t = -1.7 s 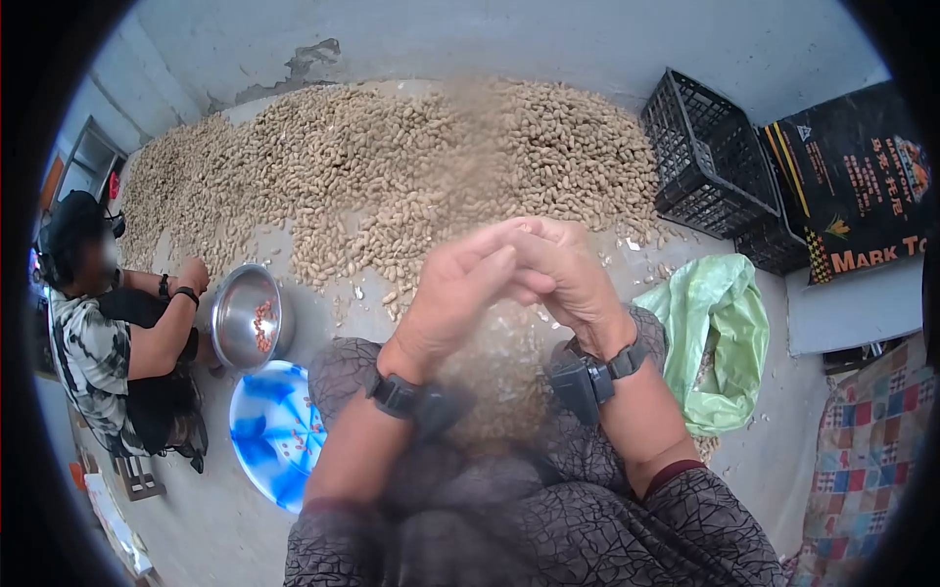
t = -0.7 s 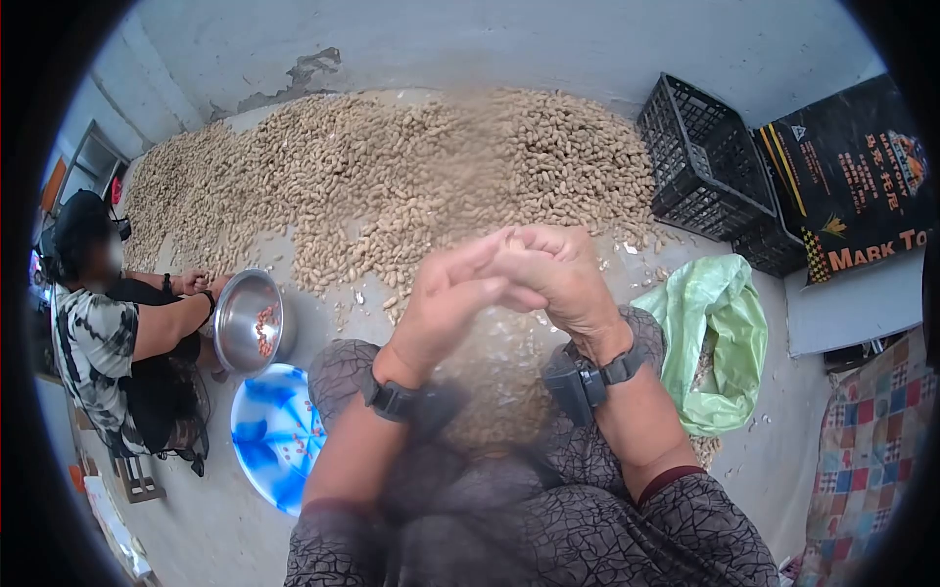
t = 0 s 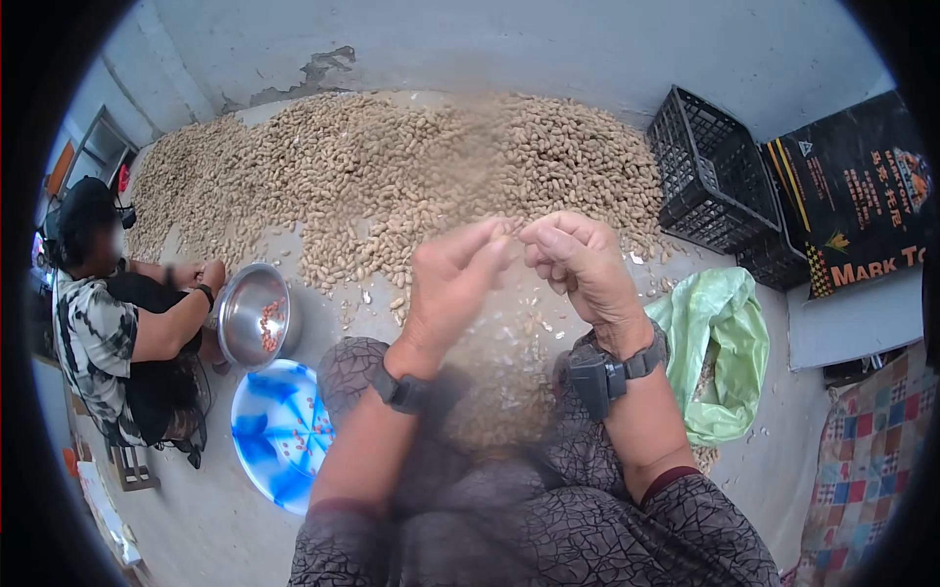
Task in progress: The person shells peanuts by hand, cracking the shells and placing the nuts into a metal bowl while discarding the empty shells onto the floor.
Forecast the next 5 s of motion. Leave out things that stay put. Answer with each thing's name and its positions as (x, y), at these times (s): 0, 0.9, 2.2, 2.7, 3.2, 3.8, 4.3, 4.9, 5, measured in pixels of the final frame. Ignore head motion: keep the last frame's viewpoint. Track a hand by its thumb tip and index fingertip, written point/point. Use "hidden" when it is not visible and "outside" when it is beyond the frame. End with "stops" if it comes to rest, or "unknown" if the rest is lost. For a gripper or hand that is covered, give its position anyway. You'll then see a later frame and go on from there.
peanut pod: (510, 230) (507, 243) (518, 255) (530, 247) (514, 254) (528, 256) hidden hidden hidden
peanut pod: hidden hidden hidden hidden hidden hidden (551, 270) (516, 247) (502, 244)
left hand: (500, 242)/(511, 225) (491, 231)/(515, 229) (500, 231)/(525, 259) (517, 249)/(530, 248) (512, 254)/(523, 256) (487, 255)/(503, 248) (542, 280)/(555, 265) (513, 241)/(536, 261) (497, 238)/(516, 259)
right hand: (536, 234)/(526, 244) (515, 245)/(519, 253) (530, 265)/(530, 262) (537, 255)/(535, 247) (523, 256)/(519, 256) (533, 256)/(533, 259) (554, 237)/(529, 256) (557, 219)/(520, 256) (560, 218)/(524, 249)

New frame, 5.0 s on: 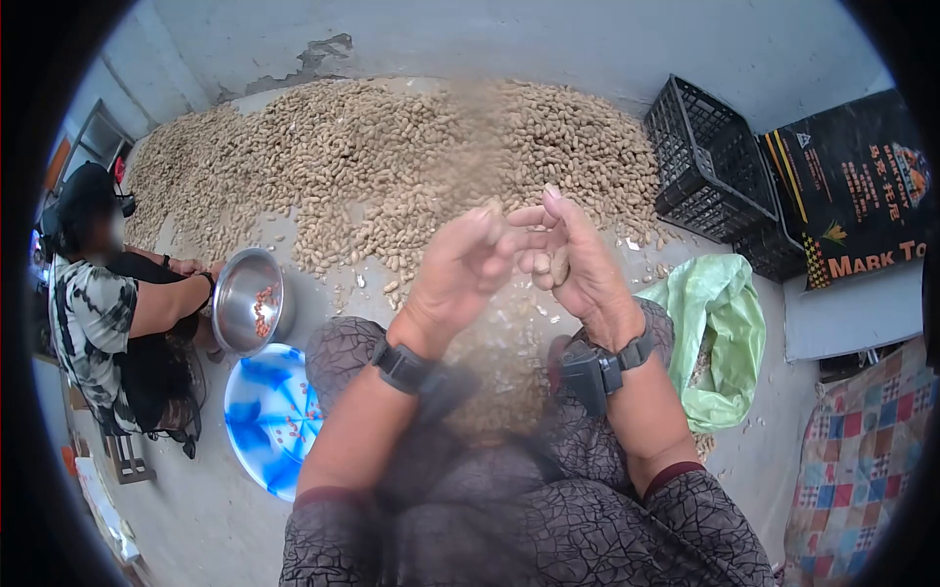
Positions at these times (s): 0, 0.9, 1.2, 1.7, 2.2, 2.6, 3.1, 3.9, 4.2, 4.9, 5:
peanut pod: (495, 211) (511, 218) (512, 215) (512, 211) (512, 206) (513, 213) (496, 217) (513, 228) (519, 245) hidden hidden
left hand: (490, 205)/(509, 227) (524, 227)/(537, 211) (536, 245)/(554, 223) (530, 234)/(547, 236) (500, 218)/(520, 193) (504, 222)/(524, 207) (486, 216)/(507, 213) (496, 213)/(507, 232) (510, 222)/(524, 240) (499, 223)/(516, 217) (525, 238)/(540, 232)
right hand: (554, 189)/(517, 221) (508, 221)/(485, 230) (512, 224)/(492, 233) (516, 215)/(507, 234) (519, 208)/(511, 231) (517, 212)/(509, 230) (503, 220)/(497, 228) (536, 210)/(528, 209) (526, 230)/(518, 231) (558, 200)/(543, 227) (553, 199)/(532, 228)

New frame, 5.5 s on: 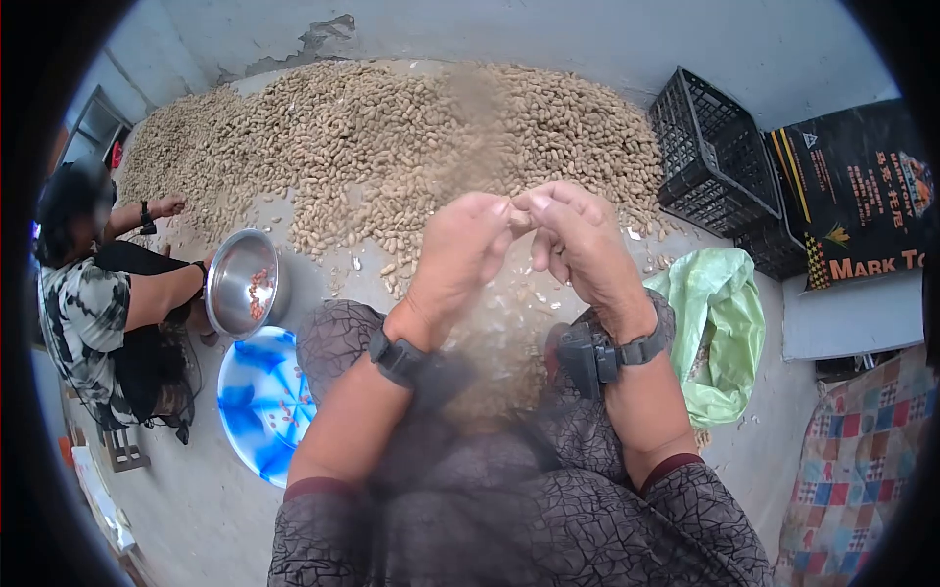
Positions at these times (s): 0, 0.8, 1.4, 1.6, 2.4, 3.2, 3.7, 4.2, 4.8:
peanut pod: (520, 219) (521, 218) hidden hidden hidden (534, 201) (505, 192) (519, 203) (522, 221)
left hand: (508, 212)/(518, 219) (518, 222)/(546, 214) (558, 255)/(574, 236) (552, 254)/(564, 240) (541, 231)/(556, 238) (538, 235)/(557, 212) (498, 185)/(518, 186) (505, 201)/(524, 188) (520, 229)/(518, 233)
right hand: (537, 192)/(521, 207) (534, 211)/(517, 202) (536, 223)/(511, 216) (535, 221)/(513, 215) (529, 204)/(507, 203) (518, 206)/(510, 216) (513, 203)/(504, 200) (530, 202)/(519, 212) (532, 228)/(525, 229)

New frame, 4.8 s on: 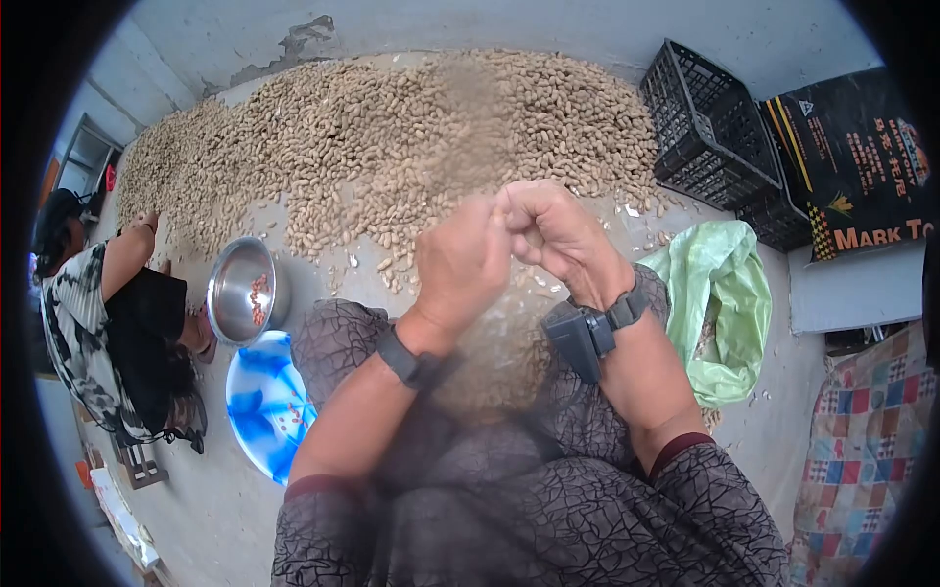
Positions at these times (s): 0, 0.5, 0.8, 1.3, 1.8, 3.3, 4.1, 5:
peanut pod: (501, 208) (489, 197) (484, 197) (479, 204) (493, 199) hidden hidden hidden
left hand: (499, 216)/(499, 221) (471, 192)/(488, 195) (468, 194)/(486, 201) (454, 182)/(480, 203) (476, 196)/(484, 207) (463, 182)/(480, 186) (487, 210)/(518, 204) (486, 206)/(517, 208)
right hand: (511, 215)/(503, 217) (495, 204)/(493, 211) (484, 202)/(489, 210) (482, 222)/(486, 211) (503, 206)/(492, 197) (489, 192)/(493, 186) (488, 210)/(479, 203) (487, 201)/(467, 201)

